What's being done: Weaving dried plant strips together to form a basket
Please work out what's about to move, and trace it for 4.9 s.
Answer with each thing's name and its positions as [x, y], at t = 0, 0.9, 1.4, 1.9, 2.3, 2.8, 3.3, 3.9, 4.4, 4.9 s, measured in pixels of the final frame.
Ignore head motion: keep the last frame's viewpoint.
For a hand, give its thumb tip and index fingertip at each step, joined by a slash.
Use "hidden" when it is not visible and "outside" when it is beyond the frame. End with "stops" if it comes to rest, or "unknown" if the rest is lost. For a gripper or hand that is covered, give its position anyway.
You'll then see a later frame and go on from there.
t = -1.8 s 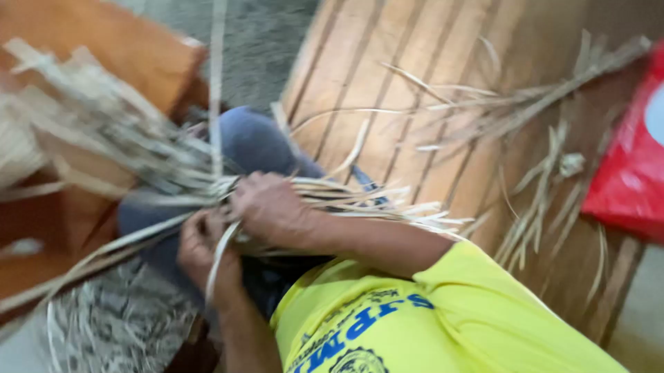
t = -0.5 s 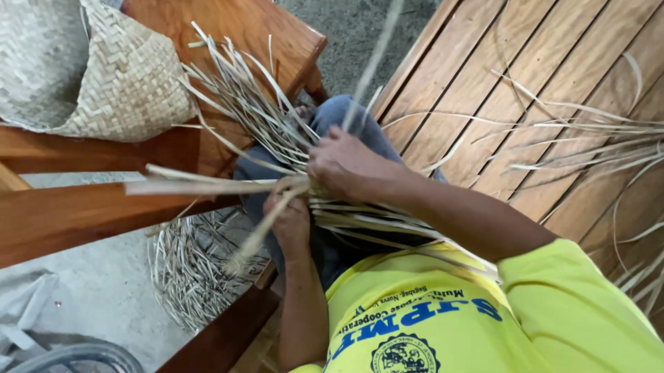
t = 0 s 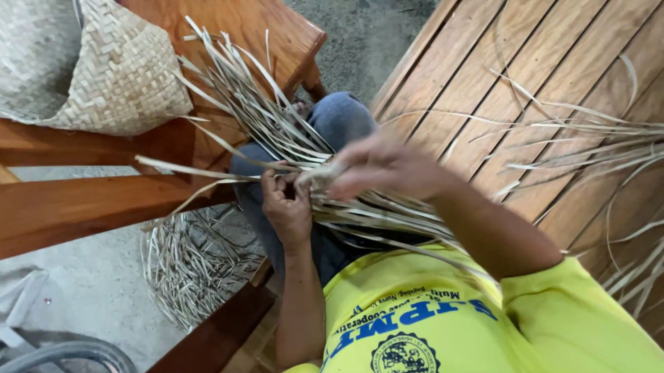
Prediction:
partly woven basket with long loose strips: [309, 184] [317, 185] [318, 180] [328, 175] stops
thin dried plant strip: hidden hidden hidden [521, 85] [521, 85] [539, 97] [623, 78] [525, 85] [614, 60] [594, 169]
left hand: [303, 176]/[282, 165] [308, 175]/[288, 162] [312, 172]/[297, 158] [316, 177]/[286, 159] [313, 176]/[288, 157] [311, 172]/[290, 157] stops
right hand: [352, 192]/[345, 190] [509, 100]/[509, 105] [334, 78]/[336, 77] [631, 147]/[626, 144] [543, 104]/[554, 102] [562, 110]/[567, 107] [613, 109]/[609, 114] [533, 100]/[530, 103] [607, 95]/[604, 98] [660, 171]/[660, 167]

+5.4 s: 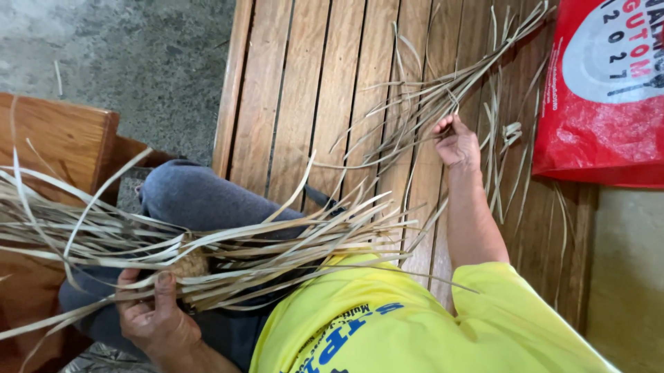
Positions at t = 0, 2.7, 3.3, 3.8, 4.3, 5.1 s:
long dried plant strip: [430, 223] [430, 223] [430, 223] [551, 128] [386, 143] [181, 290]
left hand: [162, 275]/[135, 270] [169, 284]/[134, 276] [163, 281]/[130, 270] [166, 287]/[133, 273] [132, 309]/[102, 320] outside
right hand: [455, 115]/[452, 117] [456, 124]/[469, 101] [450, 223]/[423, 206] [530, 135]/[525, 139] [435, 112]/[422, 132] [223, 137]/[218, 150]

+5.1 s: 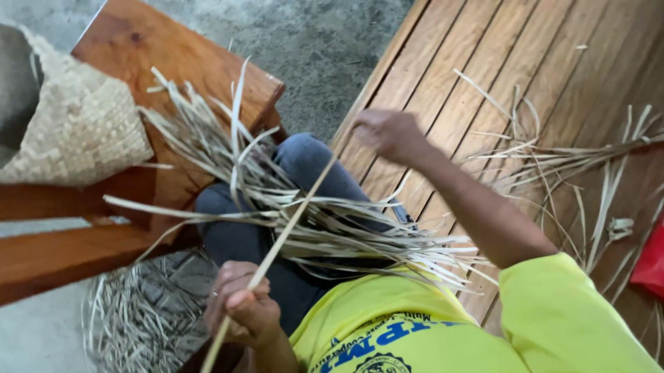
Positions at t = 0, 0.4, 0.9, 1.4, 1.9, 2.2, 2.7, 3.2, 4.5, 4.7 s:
partly woven basket with long loose strips: [296, 216] [296, 216] [280, 227] [277, 222] [280, 218] [282, 215] [283, 212] [283, 211] [293, 213] [295, 212]
long dried plant strip: [290, 226] [259, 249] [220, 259] [201, 325] [207, 325] [222, 318] [212, 287] [208, 270] [191, 241] [192, 241]
left hand: [238, 297]/[266, 294] [208, 286]/[238, 280] [157, 283]/[203, 293] [240, 281]/[234, 267] [262, 244]/[256, 236] [270, 232]/[267, 224] [278, 227]/[270, 223] [275, 224]/[272, 222] [278, 224]/[279, 220] [279, 225]/[282, 223]
right hand: [362, 125]/[352, 134] [372, 104]/[359, 88] [269, 233]/[262, 226] [264, 248]/[279, 243] [274, 228]/[277, 227] [273, 224]/[272, 222] [271, 226]/[270, 225] [263, 225]/[261, 219] [288, 235]/[293, 223] [289, 232]/[289, 222]

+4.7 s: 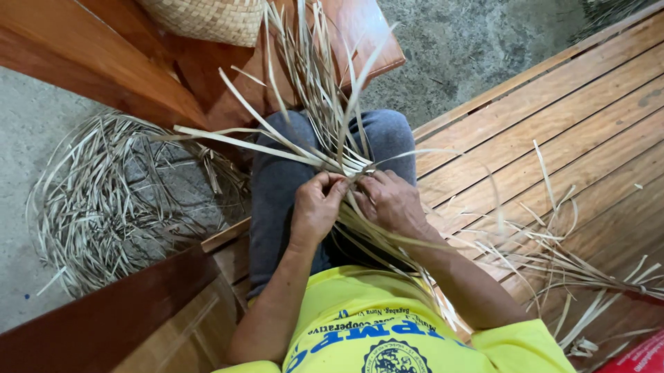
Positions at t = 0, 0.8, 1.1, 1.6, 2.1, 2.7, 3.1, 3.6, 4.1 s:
partly woven basket with long loose strips: [349, 178] [350, 174] [349, 181] [345, 185] [359, 188] [360, 185] [327, 172] [335, 164] [392, 140]
left hand: [345, 183]/[347, 182] [348, 181]/[348, 177] [341, 178]/[341, 181] [333, 175]/[331, 192] [344, 182]/[336, 190] [348, 180]/[342, 175] [301, 153]/[302, 153] [291, 135]/[304, 139] [308, 144]/[317, 154]
right hand: [353, 194]/[357, 185] [349, 171]/[344, 174] [364, 138]/[349, 137] [352, 190]/[362, 193] [356, 244]/[358, 214] [371, 194]/[391, 177] [397, 199]/[423, 172] [337, 265]/[364, 181] [432, 210]/[431, 198]

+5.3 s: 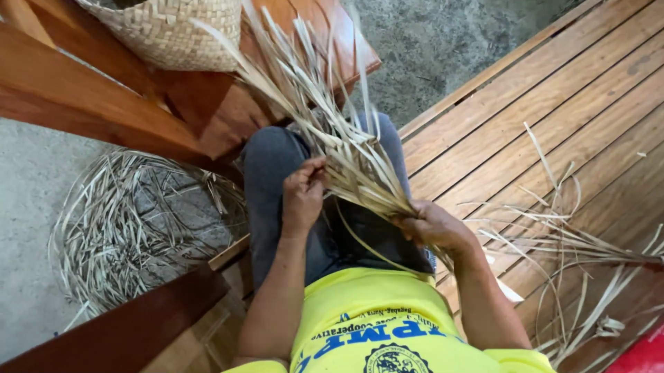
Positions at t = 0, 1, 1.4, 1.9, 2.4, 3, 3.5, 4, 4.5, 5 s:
partly woven basket with long loose strips: [348, 166] [360, 168] [363, 163] [362, 161] [357, 162] [357, 157] [356, 155] [348, 148] [350, 152] [342, 150]
left hand: [328, 174]/[327, 164] [359, 163]/[348, 147] [340, 179]/[340, 173] [346, 177]/[342, 168] [343, 174]/[339, 170] [337, 170]/[329, 166] [340, 171]/[339, 162] [341, 169]/[342, 161] [335, 164]/[334, 162] [330, 165]/[333, 161]
right hand: [402, 226]/[398, 227] [351, 209]/[380, 153] [374, 193]/[397, 138] [366, 191]/[390, 137] [360, 192]/[357, 185] [354, 182]/[358, 175] [353, 179]/[356, 167] [346, 168]/[348, 169] [401, 146]/[391, 137] [339, 163]/[335, 161]

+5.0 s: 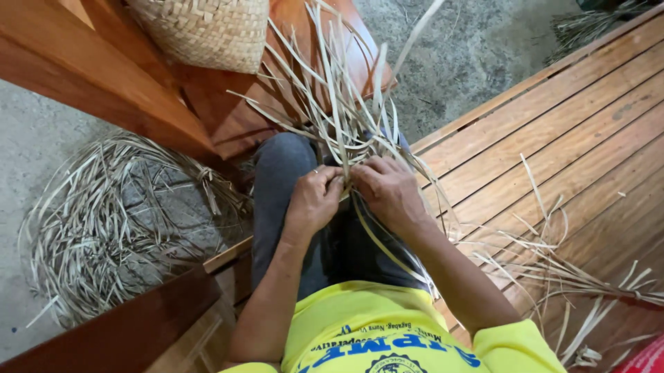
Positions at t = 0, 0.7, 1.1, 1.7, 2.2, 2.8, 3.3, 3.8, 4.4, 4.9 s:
partly woven basket with long loose strips: [358, 164] [354, 155] [357, 155] [358, 156] [362, 161] [376, 170] [368, 176] [365, 174] stops
left hand: [344, 177]/[347, 173] [339, 178]/[327, 139] [349, 199]/[353, 161] [345, 172]/[336, 165] [345, 166]/[340, 169] [356, 179]/[354, 185] [358, 180]/[354, 183] [351, 196]/[347, 190] [340, 184]/[344, 183] [353, 187]/[349, 182]
right hand: [355, 177]/[351, 174] [345, 181]/[334, 168] [345, 193]/[342, 184] [355, 191]/[349, 182] [382, 244]/[384, 241] [539, 208]/[554, 214] [365, 194]/[374, 186] [360, 191]/[370, 187] [359, 187]/[365, 186] [355, 188]/[362, 187]

